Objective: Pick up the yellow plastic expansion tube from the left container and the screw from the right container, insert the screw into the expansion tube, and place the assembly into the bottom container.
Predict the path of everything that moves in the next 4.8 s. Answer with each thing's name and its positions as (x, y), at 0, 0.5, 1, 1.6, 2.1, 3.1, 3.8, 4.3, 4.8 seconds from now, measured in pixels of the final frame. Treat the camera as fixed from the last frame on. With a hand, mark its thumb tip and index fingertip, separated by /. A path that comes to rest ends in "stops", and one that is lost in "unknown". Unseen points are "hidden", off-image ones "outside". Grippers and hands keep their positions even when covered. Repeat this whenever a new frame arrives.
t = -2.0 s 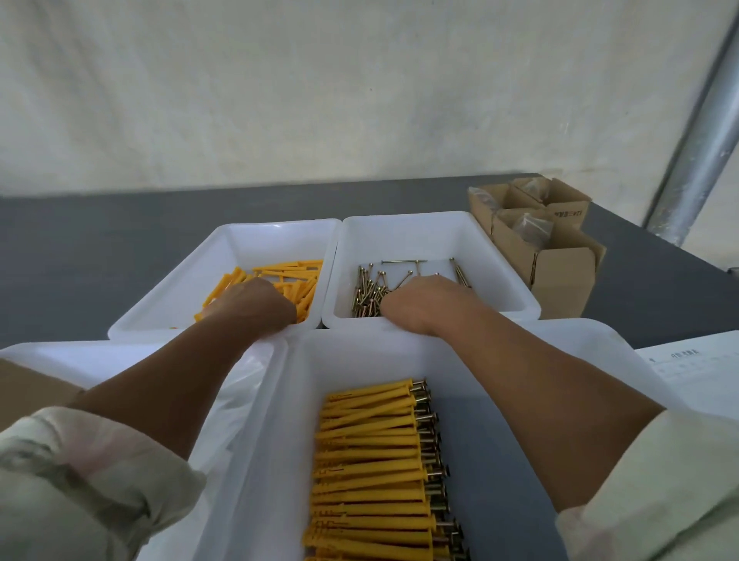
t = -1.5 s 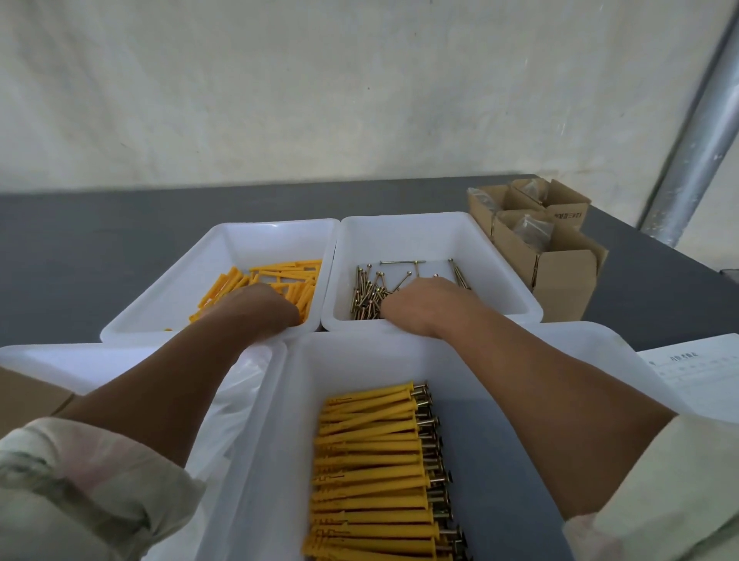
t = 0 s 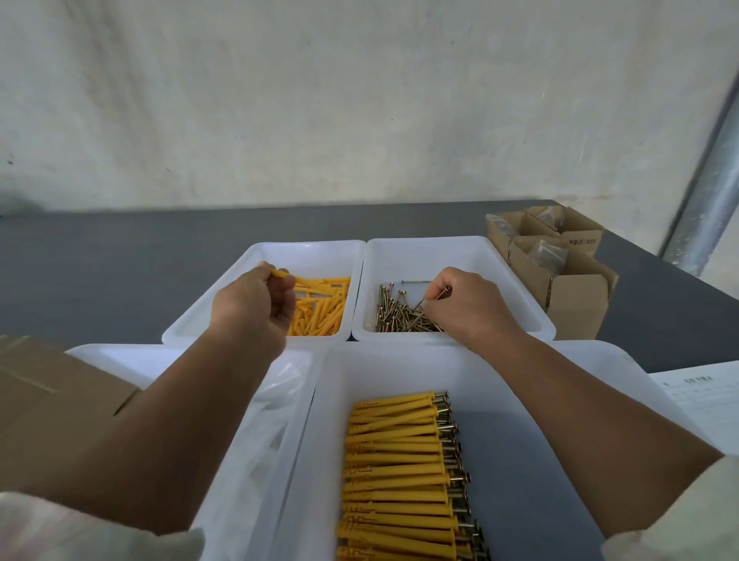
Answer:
yellow plastic expansion tube: (281, 274) (344, 304) (332, 302) (334, 304) (335, 306) (348, 302) (369, 308) (369, 310) (388, 375)
brass-colored screw: (430, 300) (430, 295) (403, 289) (398, 303) (399, 308) (400, 303) (413, 313) hidden hidden
left hand: (270, 264)/(280, 271) (312, 281)/(323, 285) (296, 287)/(305, 287) (295, 292)/(304, 290) (299, 294)/(306, 293) (311, 297)/(319, 294) (328, 297)/(340, 298) (344, 299)/(358, 296) (340, 290)/(344, 301)
right hand: (432, 300)/(425, 299) (433, 292)/(425, 292) (428, 290)/(423, 280) (424, 302)/(418, 292) (422, 306)/(414, 296) (425, 298)/(410, 294) (410, 298)/(393, 307) (396, 324)/(392, 328) (423, 383)/(410, 378)

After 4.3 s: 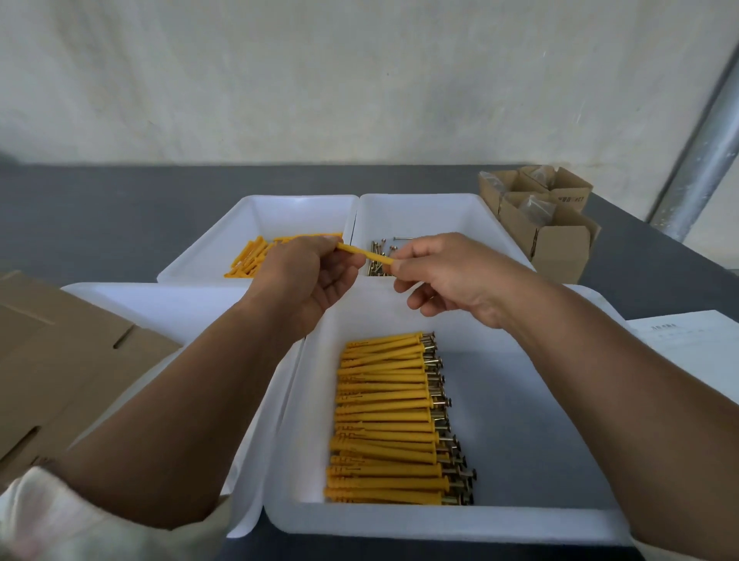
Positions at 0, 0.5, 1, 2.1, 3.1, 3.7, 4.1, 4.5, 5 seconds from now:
yellow plastic expansion tube: (363, 252) (379, 314) (380, 375) hidden hidden hidden hidden hidden hidden
left hand: (338, 241)/(352, 240) (335, 232)/(338, 242) (329, 233)/(333, 241) (298, 261)/(306, 261) (303, 265)/(293, 279) (298, 269)/(290, 274) (301, 268)/(293, 272) (298, 271)/(297, 281) (295, 265)/(292, 276)
right hand: (388, 265)/(384, 269) (412, 321)/(400, 316) (414, 372)/(402, 366) (416, 258)/(427, 279) (410, 271)/(407, 284) (407, 270)/(411, 279) (410, 270)/(417, 274) (415, 272)/(421, 272) (418, 265)/(429, 273)

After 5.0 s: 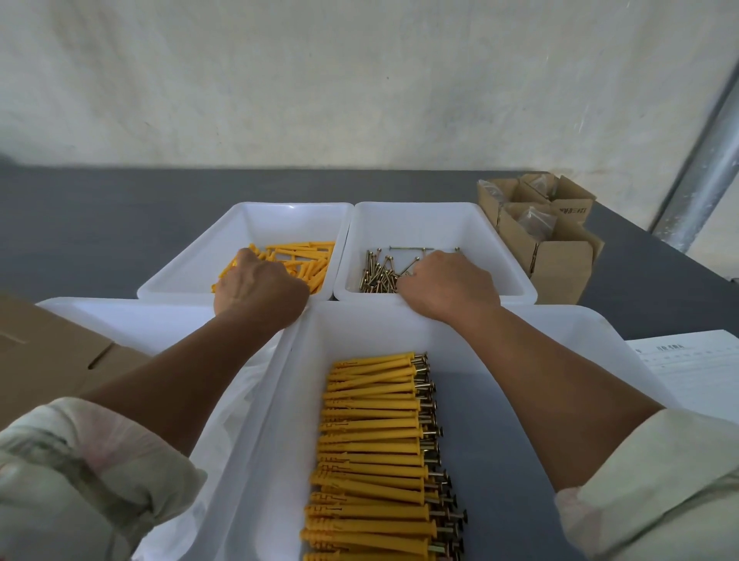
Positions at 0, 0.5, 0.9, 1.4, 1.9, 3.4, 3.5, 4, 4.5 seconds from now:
yellow plastic expansion tube: hidden (284, 214) (320, 246) (353, 283) (335, 283) (316, 273) (313, 269) (307, 258) (322, 263)
brass-colored screw: hidden hidden (413, 270) (397, 276) (354, 286) (388, 250) (386, 249) (362, 254) (372, 273)
left hand: (282, 278)/(280, 288) (279, 229)/(292, 202) (328, 245)/(328, 232) (364, 267)/(375, 289) (346, 265)/(354, 288) (309, 257)/(315, 263) (301, 253)/(310, 260) (286, 247)/(298, 248) (305, 247)/(317, 257)
right hand: (411, 280)/(422, 288) (430, 244)/(440, 280) (431, 228)/(438, 270) (415, 223)/(419, 274) (357, 282)/(372, 310) (408, 227)/(414, 215) (414, 229)/(411, 221) (386, 248)/(380, 253) (380, 267)/(369, 269)

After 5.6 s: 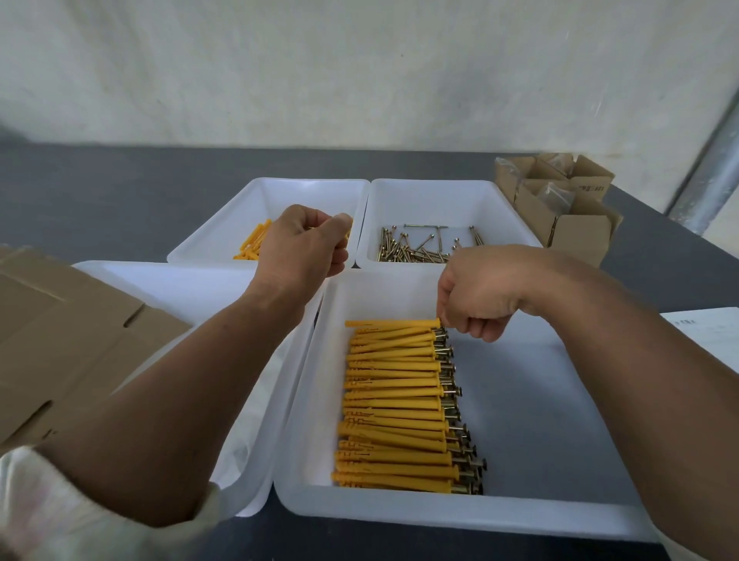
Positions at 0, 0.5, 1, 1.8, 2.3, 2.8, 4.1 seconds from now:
yellow plastic expansion tube: (393, 324) (394, 354) hidden hidden hidden hidden hidden
left hand: (341, 214)/(337, 226) (328, 222)/(326, 227) (306, 243)/(310, 227) (302, 262)/(296, 264) (306, 266)/(302, 274) (307, 256)/(297, 260) (341, 188)/(353, 199)
right hand: (460, 319)/(448, 326) (450, 339)/(448, 350) (427, 315)/(439, 327) (388, 250)/(409, 253) (408, 263)/(413, 280) (401, 263)/(410, 276) (401, 243)/(402, 239)

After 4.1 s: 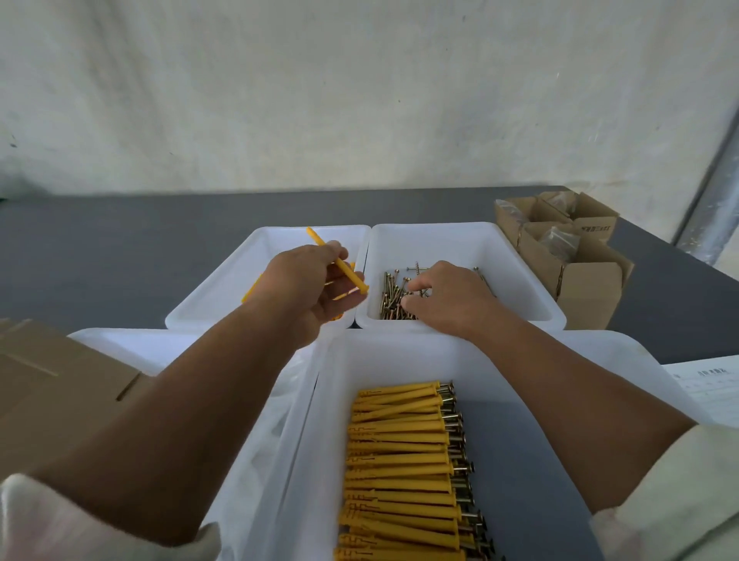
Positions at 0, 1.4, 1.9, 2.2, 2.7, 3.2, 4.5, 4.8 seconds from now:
yellow plastic expansion tube: (337, 260) (355, 299) (355, 299) (357, 292) (376, 297) (388, 317) (389, 416) hidden
brass-colored screw: hidden (401, 311) (400, 330) (405, 330) hidden hidden hidden hidden
left hand: (338, 246)/(350, 258) (358, 289)/(366, 295) (361, 288)/(366, 295) (370, 288)/(365, 299) (392, 301)/(390, 306) (386, 289)/(393, 300) (374, 284)/(380, 294) (374, 286)/(380, 294)
right hand: (403, 296)/(404, 290) (410, 334)/(388, 296) (416, 350)/(389, 321) (415, 346)/(392, 317) (394, 334)/(397, 314) (403, 335)/(408, 336) (423, 401)/(418, 409) (413, 310)/(414, 326)

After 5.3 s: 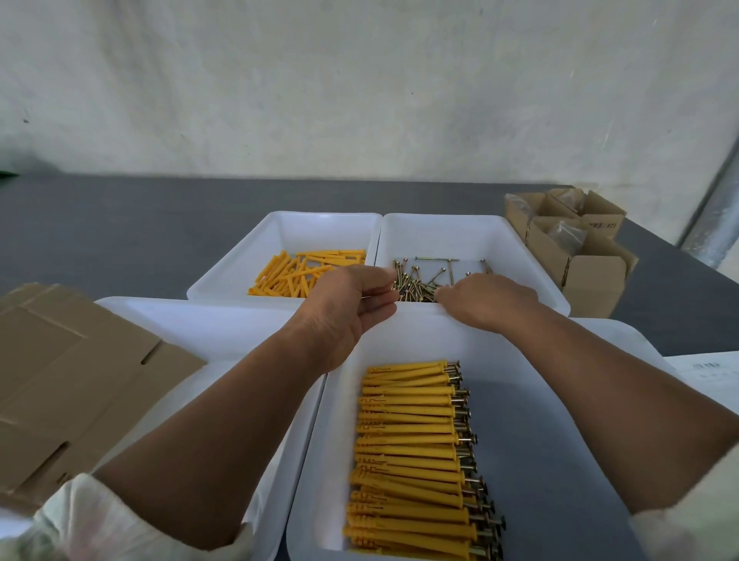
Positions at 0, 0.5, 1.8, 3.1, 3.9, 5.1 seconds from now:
yellow plastic expansion tube: hidden hidden hidden (305, 254) (388, 299) (403, 330)
left hand: (391, 275)/(392, 277) (320, 248)/(324, 246) (309, 304)/(296, 299) (327, 263)/(313, 253) (382, 264)/(385, 249) (406, 297)/(408, 281)
right hand: (441, 284)/(456, 292) (439, 292)/(445, 301) (441, 294)/(447, 297) (441, 292)/(443, 294) (434, 292)/(440, 308) (442, 245)/(424, 257)

